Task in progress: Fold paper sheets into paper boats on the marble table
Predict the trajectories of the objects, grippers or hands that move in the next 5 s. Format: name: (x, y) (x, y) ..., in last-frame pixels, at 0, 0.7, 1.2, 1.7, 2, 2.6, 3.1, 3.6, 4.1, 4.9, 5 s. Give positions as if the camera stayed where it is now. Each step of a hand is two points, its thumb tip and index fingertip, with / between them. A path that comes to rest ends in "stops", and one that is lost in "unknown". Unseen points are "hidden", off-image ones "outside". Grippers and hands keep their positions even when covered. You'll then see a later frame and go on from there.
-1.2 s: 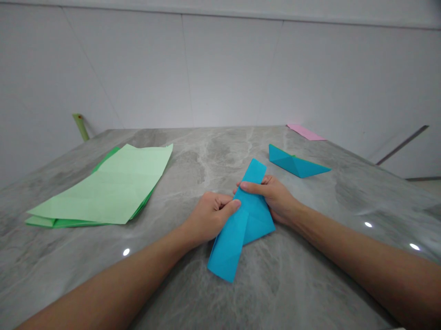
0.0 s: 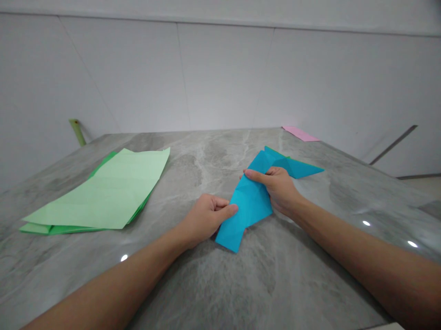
partly folded blue paper sheet: (249, 201) (242, 217) (241, 233) (239, 235) (244, 230) (261, 204) (246, 208) (221, 203) (237, 207) (236, 196) (237, 203)
left hand: (243, 207)/(235, 226) (236, 205)/(219, 218) (241, 207)/(224, 222) (240, 208)/(224, 224) (242, 213)/(231, 224) (246, 231)/(243, 234) (243, 215)/(241, 222) (224, 187)/(232, 192) (240, 214)/(239, 218) (229, 188)/(231, 201) (229, 187)/(231, 203)
right hand: (244, 173)/(246, 177) (234, 188)/(236, 188) (233, 191)/(235, 192) (244, 171)/(242, 180) (248, 169)/(246, 179) (263, 155)/(261, 164) (247, 168)/(247, 168) (231, 215)/(219, 196) (235, 191)/(236, 191) (239, 187)/(232, 170) (237, 191)/(230, 185)

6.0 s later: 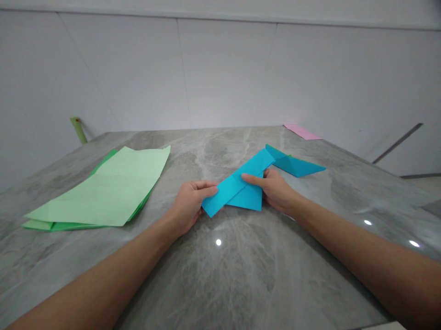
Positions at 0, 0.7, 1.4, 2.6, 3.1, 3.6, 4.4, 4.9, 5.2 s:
partly folded blue paper sheet: (240, 189) (236, 217) (233, 191) (230, 199) (227, 199) (229, 202) (236, 201) (244, 198) (241, 200)
left hand: (222, 189)/(222, 188) (235, 206)/(228, 219) (230, 190)/(232, 182) (230, 187)/(217, 183) (230, 186)/(222, 202) (225, 185)/(217, 202) (228, 190)/(226, 198) (229, 211)/(230, 177) (235, 219)/(230, 178)
right hand: (243, 176)/(241, 174) (246, 170)/(248, 178) (226, 199)/(218, 185) (230, 197)/(232, 180) (229, 207)/(226, 176) (232, 203)/(227, 176) (239, 184)/(248, 203) (240, 184)/(234, 180) (235, 195)/(231, 191)

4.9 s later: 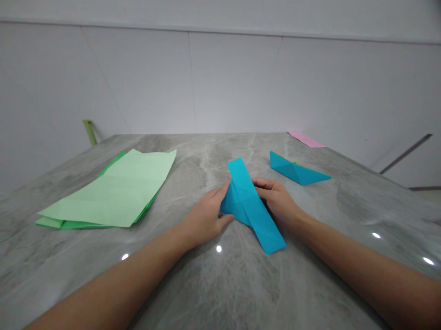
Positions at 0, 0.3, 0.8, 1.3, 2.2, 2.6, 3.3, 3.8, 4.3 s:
partly folded blue paper sheet: (249, 204) (246, 206) (254, 200) (255, 197) (235, 206) (236, 218) (236, 229) (251, 253) (246, 253)
left hand: (234, 217)/(235, 183) (239, 225)/(235, 183) (243, 217)/(237, 184) (236, 204)/(239, 187) (225, 209)/(234, 183) (232, 209)/(237, 196) (234, 190)/(230, 203) (240, 202)/(228, 214) (240, 197)/(231, 214)
right hand: (245, 190)/(239, 186) (240, 200)/(236, 196) unknown

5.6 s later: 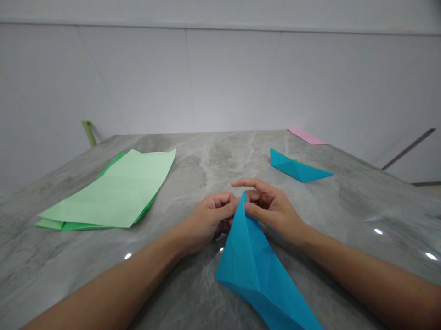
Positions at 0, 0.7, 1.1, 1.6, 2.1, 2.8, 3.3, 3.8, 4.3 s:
partly folded blue paper sheet: (253, 268) (251, 220) (234, 207) (243, 210) (243, 218) (246, 222) (243, 219) (242, 219) (240, 196)
left hand: (248, 202)/(240, 216) (244, 209)/(243, 214) (231, 194)/(228, 193) (232, 200)/(231, 204) (233, 202)/(233, 207) (235, 204)/(235, 209) (235, 200)/(238, 203) (236, 199)/(240, 185) (235, 187)/(234, 181)
right hand: (239, 207)/(239, 205) (243, 189)/(251, 197) (248, 187)/(244, 194) (246, 191)/(244, 198) (242, 196)/(242, 201) (242, 195)/(241, 203) (248, 190)/(254, 203) (245, 191)/(251, 205) (251, 183)/(249, 189)

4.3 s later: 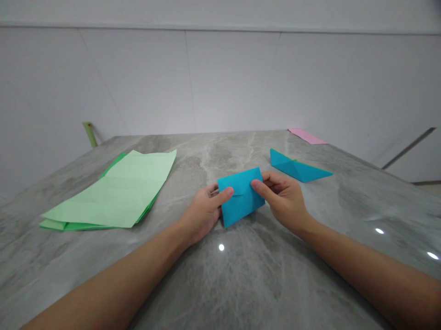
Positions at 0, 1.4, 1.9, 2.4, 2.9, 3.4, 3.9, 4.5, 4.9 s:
partly folded blue paper sheet: (240, 196) (229, 185) (233, 189) (233, 198) (236, 195) (229, 183) stops
left hand: (235, 187)/(234, 181) (214, 176)/(222, 176) (223, 182)/(226, 178) (228, 185)/(230, 184) (238, 192)/(241, 186) (225, 184)/(231, 177) (226, 182)/(230, 176) (230, 185)/(237, 183) (235, 190)/(243, 195)
right hand: (251, 182)/(249, 188) (246, 198)/(233, 196) (242, 190)/(242, 168) (244, 202)/(240, 201) (245, 198)/(244, 199) (235, 203)/(237, 203) (241, 193)/(238, 199) (234, 202)/(239, 210) (235, 205)/(240, 212)

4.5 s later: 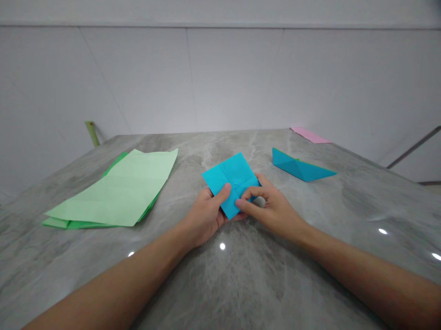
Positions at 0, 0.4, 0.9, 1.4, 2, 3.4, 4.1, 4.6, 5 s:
partly folded blue paper sheet: (232, 183) (230, 185) (232, 185) (235, 180) (235, 180) (235, 203) (237, 211) stops
left hand: (231, 184)/(239, 182) (237, 190)/(245, 195) (237, 191)/(246, 197) (239, 194)/(248, 201) (244, 200)/(250, 202) (220, 178)/(210, 199) (239, 217)/(234, 193) (240, 220)/(229, 192) (244, 224)/(232, 195)
right hand: (236, 202)/(241, 209) (237, 204)/(242, 211) (237, 203)/(243, 210) (239, 197)/(244, 205) (239, 200)/(244, 207) (242, 192)/(247, 205) (238, 209)/(231, 188) (240, 204)/(237, 185) (235, 204)/(246, 177)

